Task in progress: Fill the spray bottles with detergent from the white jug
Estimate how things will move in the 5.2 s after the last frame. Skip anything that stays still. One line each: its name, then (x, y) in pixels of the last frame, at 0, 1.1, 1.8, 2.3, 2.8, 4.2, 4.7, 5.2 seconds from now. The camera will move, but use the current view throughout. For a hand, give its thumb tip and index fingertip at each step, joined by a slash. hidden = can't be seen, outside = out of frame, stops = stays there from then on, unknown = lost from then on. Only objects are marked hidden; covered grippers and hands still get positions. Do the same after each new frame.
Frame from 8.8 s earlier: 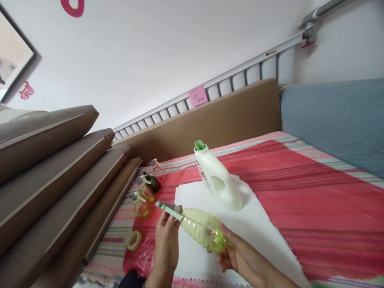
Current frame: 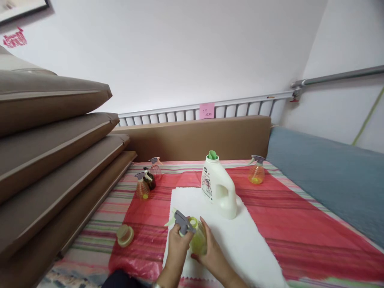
grey trigger spray head with tube: (182, 222) (184, 229) (184, 229) (178, 228) (171, 225) stops
left hand: (194, 230)/(191, 220) (198, 237)/(192, 221) (196, 235)/(191, 222) (192, 231)/(187, 221) (183, 227)/(180, 225) (148, 209)/(158, 236) (155, 200)/(165, 226) unknown
right hand: (196, 255)/(201, 219) (195, 251)/(200, 219) (230, 192)/(235, 185) (242, 217)/(247, 209) (238, 233)/(241, 223) (259, 223)/(260, 254) (253, 196)/(254, 223) (251, 197)/(251, 222)

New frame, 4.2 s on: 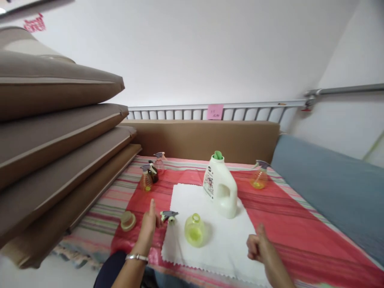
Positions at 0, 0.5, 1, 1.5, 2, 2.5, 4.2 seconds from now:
white detergent jug with green spout: (220, 186) (220, 186) (220, 186) (219, 185) (238, 201) hidden (243, 243)
left hand: (152, 198)/(160, 223) (160, 191)/(167, 216) unknown
right hand: (258, 222)/(255, 250) (255, 196)/(252, 222) (252, 198)/(250, 221) (227, 190)/(228, 190) (241, 190)/(247, 195) unknown

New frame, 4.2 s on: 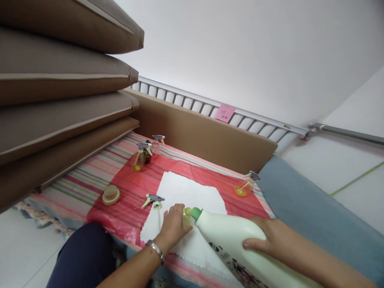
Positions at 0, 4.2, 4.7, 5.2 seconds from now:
white detergent jug with green spout: (246, 250) hidden (243, 220) (220, 184)
left hand: (190, 227)/(186, 208) (189, 226)/(185, 208) (185, 229)/(184, 206) (183, 227)/(178, 204)

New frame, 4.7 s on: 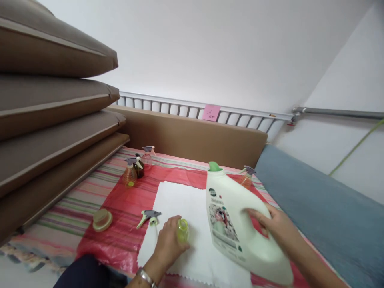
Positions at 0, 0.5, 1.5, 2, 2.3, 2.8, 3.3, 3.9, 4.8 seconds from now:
translucent yellow-green spray bottle: (182, 233) (179, 233) (175, 223) (175, 223) (175, 223) (175, 223) (176, 222) (180, 223) (180, 223)
grey trigger spray head with tube: (151, 216) (151, 216) (151, 214) (151, 213) (145, 211) (188, 244) (225, 200) (187, 204) (190, 207)
white detergent jug with green spout: (239, 224) (215, 187) stops
left hand: (184, 244)/(181, 218) (183, 242)/(175, 217) (159, 217)/(157, 211) (155, 218)/(153, 214) (149, 216)/(146, 213) (180, 266)/(182, 246) (174, 232)/(169, 207) (180, 237)/(176, 209) (180, 237)/(177, 209)
right hand: (247, 208)/(251, 212) (219, 188)/(224, 194) (266, 279)/(259, 269) unknown

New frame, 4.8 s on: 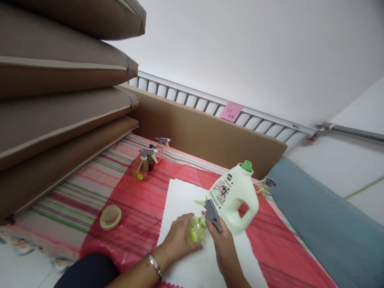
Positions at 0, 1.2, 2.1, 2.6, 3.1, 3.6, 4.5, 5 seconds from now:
translucent yellow-green spray bottle: (196, 230) (196, 231) (196, 230) (194, 233) (198, 235) (202, 231) (263, 244) (270, 256)
grey trigger spray head with tube: (212, 215) (206, 214) (205, 213) (206, 216) (204, 212) (205, 204) (253, 206) (262, 213)
left hand: (200, 248)/(194, 215) (201, 249)/(195, 215) (201, 249)/(196, 215) (201, 234)/(201, 211) (205, 222)/(207, 215) (214, 219)/(208, 208) (267, 222)/(251, 208) (274, 225)/(262, 218)
right hand: (207, 217)/(206, 210) (204, 222)/(202, 213) (203, 222)/(201, 212) (202, 223)/(201, 213) (189, 242)/(200, 216) (195, 243)/(207, 213) (295, 262)/(259, 228) (267, 278)/(277, 248)

